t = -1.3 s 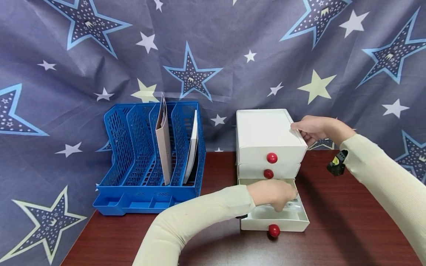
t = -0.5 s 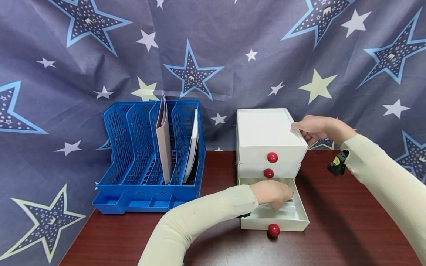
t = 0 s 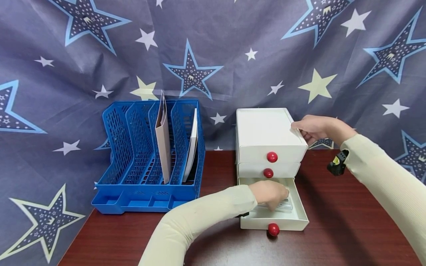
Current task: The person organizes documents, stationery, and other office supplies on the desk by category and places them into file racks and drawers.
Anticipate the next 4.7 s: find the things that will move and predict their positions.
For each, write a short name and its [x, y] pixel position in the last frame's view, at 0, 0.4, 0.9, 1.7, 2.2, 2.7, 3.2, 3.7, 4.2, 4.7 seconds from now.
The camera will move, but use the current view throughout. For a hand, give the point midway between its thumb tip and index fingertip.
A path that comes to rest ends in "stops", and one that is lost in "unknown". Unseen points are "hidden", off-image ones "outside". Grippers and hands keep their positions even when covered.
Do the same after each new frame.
left hand: [268, 202] [269, 202] [268, 202] [271, 202] [277, 204] [287, 210] [291, 225] [288, 237] [283, 239] [276, 236]

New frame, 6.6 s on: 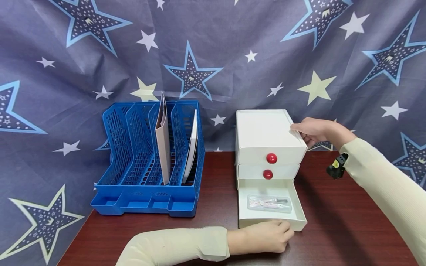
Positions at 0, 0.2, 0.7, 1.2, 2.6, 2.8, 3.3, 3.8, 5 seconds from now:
white drawer with red knob: [271, 208] [271, 207] [271, 206] [271, 204] [269, 196] [269, 195] [268, 192] [267, 191] [267, 189]
left hand: [276, 238] [276, 237] [271, 231] [271, 228] [269, 214] [268, 213] [267, 207] [267, 204] [266, 199]

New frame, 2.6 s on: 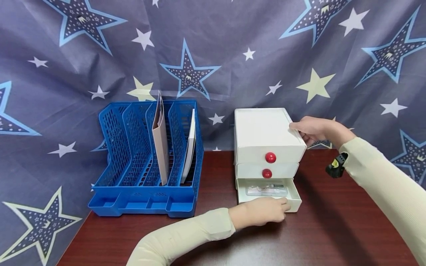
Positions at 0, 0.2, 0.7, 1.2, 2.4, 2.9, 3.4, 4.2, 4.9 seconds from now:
white drawer with red knob: [268, 195] [268, 195] [267, 192] [267, 190] [266, 188] [266, 187] [265, 186] stops
left hand: [268, 214] [268, 213] [267, 207] [266, 204] [266, 198] [267, 195] [266, 195] [267, 191] [266, 191]

